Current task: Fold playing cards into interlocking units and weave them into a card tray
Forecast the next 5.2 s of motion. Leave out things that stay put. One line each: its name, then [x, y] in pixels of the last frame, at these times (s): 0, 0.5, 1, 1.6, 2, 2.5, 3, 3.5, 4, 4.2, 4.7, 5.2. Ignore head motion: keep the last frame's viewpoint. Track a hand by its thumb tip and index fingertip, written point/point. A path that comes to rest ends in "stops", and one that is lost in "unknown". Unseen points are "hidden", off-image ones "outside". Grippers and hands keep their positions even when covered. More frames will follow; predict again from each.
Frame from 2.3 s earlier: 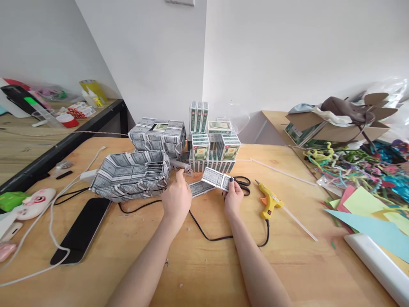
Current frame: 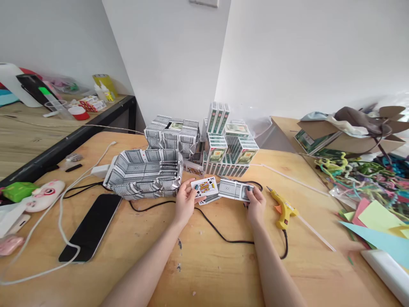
folded playing card with grey patterned back: [235, 190] [234, 190] [232, 190] [230, 191] [229, 193] [227, 192] [227, 193] [225, 194] [225, 195] [224, 196] [222, 198] [222, 199]
left hand: [198, 188]/[194, 181] [198, 187]/[194, 182] [201, 191]/[198, 182] [201, 193]/[201, 185] [203, 194]/[202, 187] [200, 193]/[201, 184] [199, 193]/[200, 184] [199, 193]/[200, 184] [200, 192]/[199, 180] [204, 195]/[200, 187] [206, 197]/[197, 192] [205, 196]/[196, 193]
right hand: [247, 189]/[245, 188] [247, 189]/[245, 188] [245, 189]/[243, 187] [244, 189]/[242, 189] [243, 188]/[241, 186] [239, 189]/[238, 187] [233, 193]/[237, 187] [231, 194]/[235, 191] [227, 199]/[224, 199] [226, 198]/[224, 201] [223, 199]/[219, 195] [224, 201]/[219, 194]

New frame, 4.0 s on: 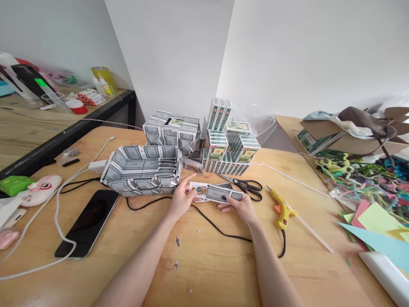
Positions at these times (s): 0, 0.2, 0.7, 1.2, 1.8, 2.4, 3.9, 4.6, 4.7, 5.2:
king face playing card: [199, 191] [198, 190] [197, 192] [198, 192] [200, 193] [199, 194] [202, 191] [205, 198] [207, 201] [207, 200]
left hand: [199, 191]/[198, 178] [203, 194]/[199, 185] [204, 196]/[196, 190] [204, 194]/[195, 191] [205, 197]/[200, 192] [203, 192]/[205, 188] [197, 186]/[206, 189] [206, 199]/[211, 195] stops
right hand: [225, 198]/[223, 198] [225, 197]/[223, 200] [222, 198]/[218, 194] [222, 200]/[218, 193] [221, 200]/[218, 196] [221, 199]/[219, 199] [223, 197]/[219, 195] [219, 199]/[214, 199] stops

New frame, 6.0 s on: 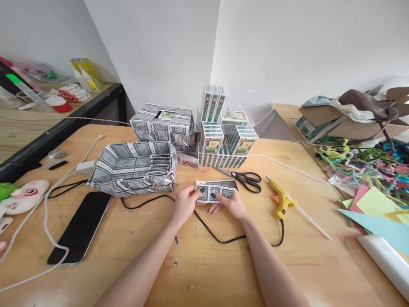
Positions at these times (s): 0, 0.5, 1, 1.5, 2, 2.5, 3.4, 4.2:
folded playing card with grey patterned back: [217, 194] [215, 197] [214, 195] [216, 189] [214, 186] [218, 199] [220, 192] [219, 193]
king face playing card: [203, 194] [203, 196] [203, 194] [204, 184] [200, 181] hidden hidden hidden
left hand: [204, 188]/[202, 195] [197, 187]/[195, 200] [196, 186]/[194, 199] [202, 193]/[199, 182] [193, 186]/[196, 184] [198, 188]/[200, 180] [194, 194]/[200, 186] [139, 187]/[139, 183]
right hand: [215, 195]/[212, 196] [212, 199]/[208, 195] [213, 198]/[208, 194] [218, 198]/[212, 192] [239, 188]/[218, 180] [219, 195]/[216, 190] [222, 189]/[221, 188] [221, 189]/[221, 188]

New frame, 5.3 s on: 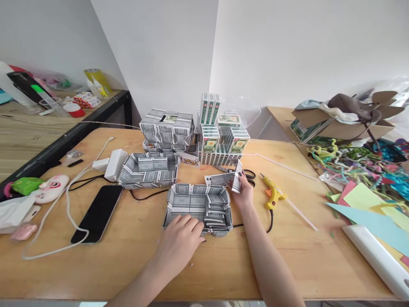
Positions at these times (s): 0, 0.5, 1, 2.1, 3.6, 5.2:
folded playing card with grey patterned back: [237, 177] [233, 176] [233, 176] [232, 175] [233, 175] [275, 184]
woven playing card tray: [198, 209] [200, 210] [200, 210] [200, 210] [200, 210] [212, 201]
long strip of joined playing cards: [219, 179] [219, 179] [219, 179] [219, 179] [219, 179] [245, 177]
bunch of folded card units: [216, 217] [217, 215] [218, 211] [221, 207] [152, 167] [152, 167]
left hand: [201, 238]/[203, 232] [212, 226]/[226, 204] [209, 216]/[226, 205] [219, 209]/[232, 203] [218, 216]/[220, 216] [184, 204]/[190, 185]
right hand: [239, 177]/[240, 173] [235, 177]/[236, 175] [235, 176]/[235, 174] [234, 176]/[235, 174] [234, 175]/[234, 173] [280, 184]/[278, 185]

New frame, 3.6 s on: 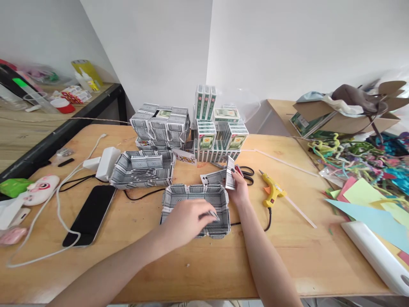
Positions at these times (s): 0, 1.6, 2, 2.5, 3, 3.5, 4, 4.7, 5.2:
folded playing card with grey patterned back: [230, 173] [274, 182] [306, 193] [246, 205] [248, 216] [249, 211] [243, 205] [235, 204] [239, 204]
woven playing card tray: [196, 210] [208, 200] [212, 188] [209, 189] [209, 189] [209, 189] [209, 189] [207, 183] [207, 184]
long strip of joined playing cards: [214, 177] [243, 175] [260, 191] [193, 199] [140, 161] [141, 175] stops
left hand: [214, 217]/[216, 217] [179, 205]/[186, 184] [186, 194]/[188, 179] [170, 209]/[176, 198] [140, 179]/[148, 169] [167, 203]/[174, 197] [188, 201]/[193, 204] [183, 200]/[192, 210] [188, 199]/[190, 208]
right hand: [232, 173]/[231, 171] [279, 183]/[277, 183] [312, 191]/[314, 193] [250, 203]/[249, 202] [253, 215]/[250, 211] [251, 209]/[250, 208] [245, 205]/[245, 201] [238, 203]/[237, 201] [242, 203]/[241, 199]

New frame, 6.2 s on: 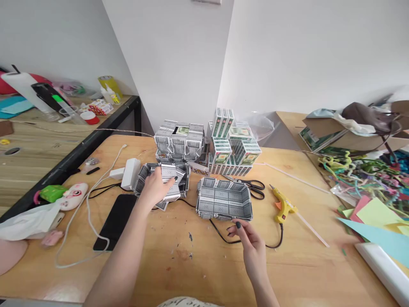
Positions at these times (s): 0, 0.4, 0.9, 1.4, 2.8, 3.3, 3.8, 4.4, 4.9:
woven playing card tray: [224, 200] [224, 200] [224, 200] [224, 200] [225, 211] [225, 211] [219, 210] [218, 210] [183, 191]
long strip of joined playing cards: [167, 194] [170, 182] [163, 185] [168, 185] hidden hidden hidden hidden hidden
left hand: [172, 179]/[166, 173] [164, 175]/[164, 162] [164, 178]/[171, 166] [166, 175]/[169, 164] [196, 171]/[201, 172] [201, 170]/[203, 170] [204, 172]/[209, 168] [194, 215]/[186, 194] [154, 181]/[152, 176]
right hand: [239, 227]/[235, 222] [239, 227]/[235, 222] [243, 228]/[238, 224] [259, 221]/[254, 215] [249, 222]/[250, 201] [249, 222]/[252, 199] [243, 222]/[247, 200] [243, 219]/[250, 202] [244, 219]/[241, 209]

